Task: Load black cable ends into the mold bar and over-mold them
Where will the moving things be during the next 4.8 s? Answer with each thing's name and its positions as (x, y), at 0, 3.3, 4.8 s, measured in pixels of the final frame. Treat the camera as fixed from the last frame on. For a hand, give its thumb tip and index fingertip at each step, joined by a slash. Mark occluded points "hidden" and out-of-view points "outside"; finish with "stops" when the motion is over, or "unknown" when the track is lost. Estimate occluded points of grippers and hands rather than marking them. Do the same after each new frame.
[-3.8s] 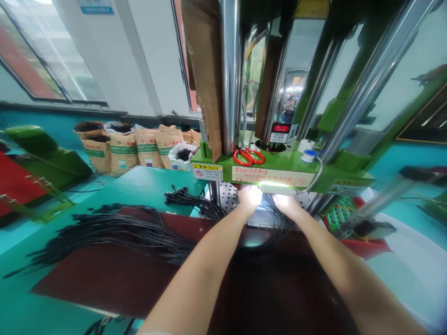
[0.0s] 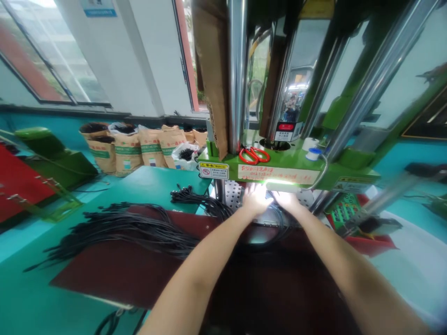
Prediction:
small bunch of black cables: (281, 220) (288, 238) (288, 238)
left hand: (272, 200)/(266, 188) (193, 303)/(185, 291) outside
right hand: (273, 190)/(271, 191) outside/(363, 303) outside/(357, 328)

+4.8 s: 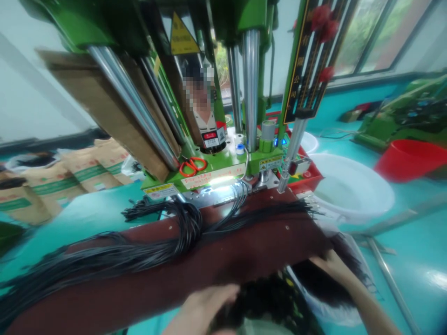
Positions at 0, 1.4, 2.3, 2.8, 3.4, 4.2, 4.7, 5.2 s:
small bunch of black cables: hidden (263, 176) (262, 256) (268, 205) (273, 231) (279, 239) (281, 242) (280, 260)
left hand: (244, 318)/(247, 276) (256, 189)/(254, 196) (267, 293)/(266, 288) (278, 214)/(275, 216) (276, 236)/(280, 254) (290, 242)/(289, 251) (283, 231)/(288, 227) (294, 235)/(295, 251)
right hand: (309, 251)/(306, 242) (298, 231)/(289, 223) (254, 242)/(246, 240) (292, 206)/(284, 200) (276, 207)/(268, 208) (293, 237)/(283, 230) (278, 225)/(270, 220) (270, 223)/(259, 229)

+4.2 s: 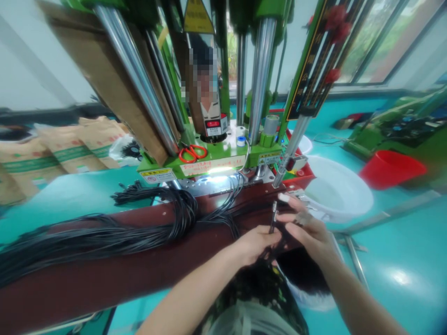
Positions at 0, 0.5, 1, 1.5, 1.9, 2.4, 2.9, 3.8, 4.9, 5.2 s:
metal mold bar: hidden (229, 191) (229, 191) (235, 188) (243, 193) (268, 203) (265, 200) (260, 199) (261, 204) (261, 208)
small bunch of black cables: (273, 228) (274, 230) (273, 246) (254, 232) (253, 235) (265, 234) (264, 234) (259, 232) (248, 239) (256, 240)
left hand: (284, 230)/(281, 239) (278, 220)/(282, 218) (287, 225)/(287, 239) (259, 209)/(260, 219) (260, 214)/(258, 220) (279, 225)/(270, 230) (276, 225)/(268, 230) (270, 220)/(263, 228) (248, 207)/(252, 212) (259, 213)/(257, 221)
right hand: (288, 225)/(279, 219) (273, 215)/(264, 211) (266, 212)/(255, 218) (257, 184)/(252, 179) (264, 201)/(262, 202) (279, 216)/(279, 226) (277, 221)/(272, 215) (276, 222)/(271, 212) (276, 222)/(271, 214) (275, 226)/(269, 216)

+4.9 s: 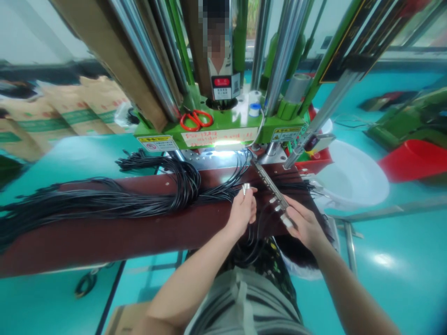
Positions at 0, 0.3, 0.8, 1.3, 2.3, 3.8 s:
small bunch of black cables: (251, 219) (260, 220) (260, 220) (261, 219) (258, 218) (269, 210)
left hand: (255, 187)/(259, 193) (267, 194)/(263, 202) (262, 190)/(261, 200) (263, 189)/(256, 199) (251, 186)/(247, 200) (234, 184)/(233, 190)
right hand: (284, 206)/(279, 196) (283, 209)/(277, 198) (282, 210)/(276, 198) (284, 210)/(277, 199) (284, 210)/(275, 199) (299, 195)/(293, 187)

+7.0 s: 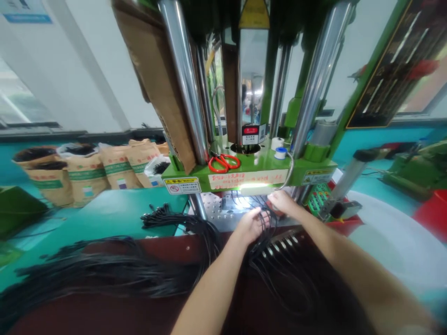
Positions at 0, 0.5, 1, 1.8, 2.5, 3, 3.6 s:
metal mold bar: hidden hidden hidden (252, 210) (266, 220) (260, 229) (259, 231)
small bunch of black cables: (264, 216) (267, 213) (271, 219) (255, 243) (176, 225) hidden hidden
small bunch of black cables: (286, 268) (286, 268) (286, 268) (286, 268) (286, 268) (286, 268) (294, 273)
left hand: (262, 209)/(262, 210) (266, 207)/(264, 202) (264, 203)/(273, 203) (274, 273)/(271, 288) (162, 209)/(165, 217) unknown

